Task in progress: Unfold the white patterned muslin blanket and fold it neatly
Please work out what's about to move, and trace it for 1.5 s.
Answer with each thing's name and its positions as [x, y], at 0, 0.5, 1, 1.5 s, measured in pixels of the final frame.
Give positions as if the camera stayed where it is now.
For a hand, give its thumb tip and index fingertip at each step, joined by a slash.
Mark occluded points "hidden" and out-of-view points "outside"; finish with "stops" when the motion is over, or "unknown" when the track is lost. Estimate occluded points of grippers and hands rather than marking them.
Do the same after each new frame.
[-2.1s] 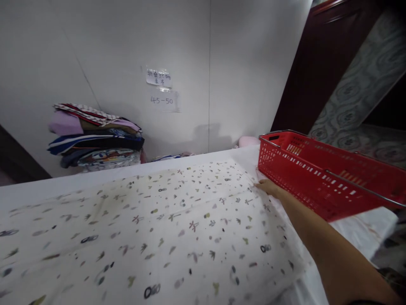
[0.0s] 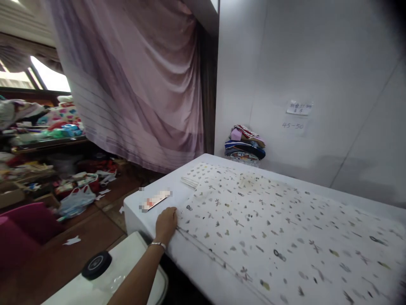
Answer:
white patterned muslin blanket: [279, 225] [274, 222] [263, 220] [263, 220]
left hand: [174, 213]/[176, 210] [174, 214]/[173, 208] [183, 228]/[186, 226] [190, 231]/[193, 232]

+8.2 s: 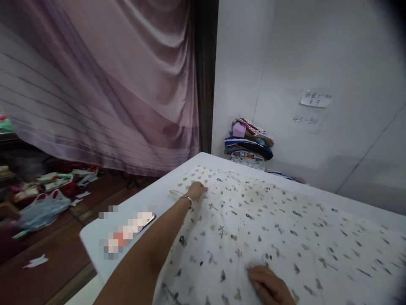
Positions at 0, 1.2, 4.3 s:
white patterned muslin blanket: [285, 247] [308, 280] [297, 268]
left hand: [207, 189]/[204, 190] [194, 222]/[196, 219] [194, 203]/[190, 205]
right hand: [256, 285]/[248, 280] outside outside

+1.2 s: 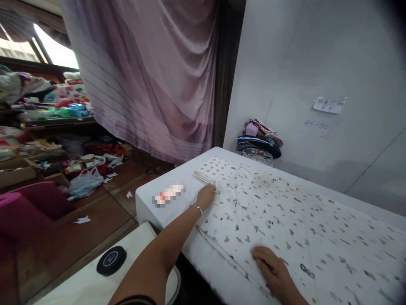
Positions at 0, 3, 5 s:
white patterned muslin blanket: [297, 229] [290, 223] [296, 230]
left hand: [215, 193]/[216, 191] [213, 181]/[210, 182] [207, 193]/[202, 199]

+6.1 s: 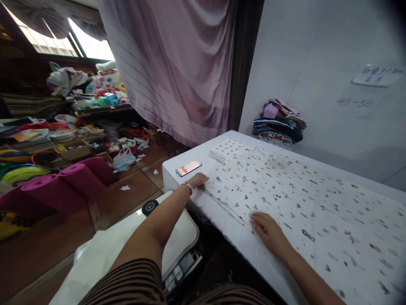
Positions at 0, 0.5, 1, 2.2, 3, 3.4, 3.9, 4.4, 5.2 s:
white patterned muslin blanket: [306, 203] [304, 203] [304, 203] [308, 201] [309, 203] [307, 200] [310, 200] [310, 201] [302, 189]
left hand: [210, 178]/[208, 183] [210, 178]/[207, 180] [210, 178]/[206, 181] [225, 205]/[227, 204] [227, 210]/[226, 212] [274, 245]/[277, 243] [301, 260]/[295, 262] [298, 264]/[293, 266] [287, 250]/[306, 267]
right hand: [254, 223]/[250, 218] [249, 221]/[246, 224] [247, 224]/[244, 229] [276, 247]/[266, 239] [282, 254]/[272, 248] [286, 255]/[278, 246] outside outside outside

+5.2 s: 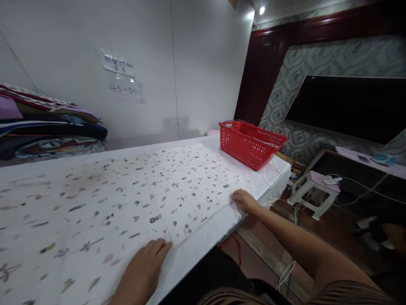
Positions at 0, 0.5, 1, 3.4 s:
white patterned muslin blanket: [124, 195] [125, 192] [125, 192] [137, 208]
left hand: [152, 261]/[172, 246] [153, 261]/[169, 247] [154, 260]/[169, 247] outside
right hand: [237, 201]/[230, 200] [254, 184]/[254, 186] [252, 182]/[254, 183] [194, 225]/[184, 215]

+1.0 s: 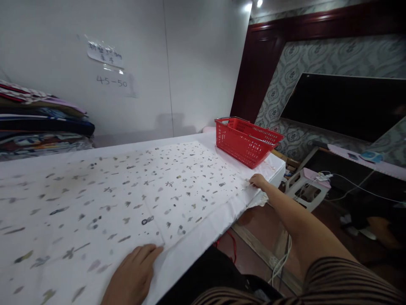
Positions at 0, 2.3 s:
white patterned muslin blanket: [113, 193] [127, 210]
left hand: [146, 264]/[162, 249] outside
right hand: [247, 180]/[249, 181] [188, 225]/[178, 215]

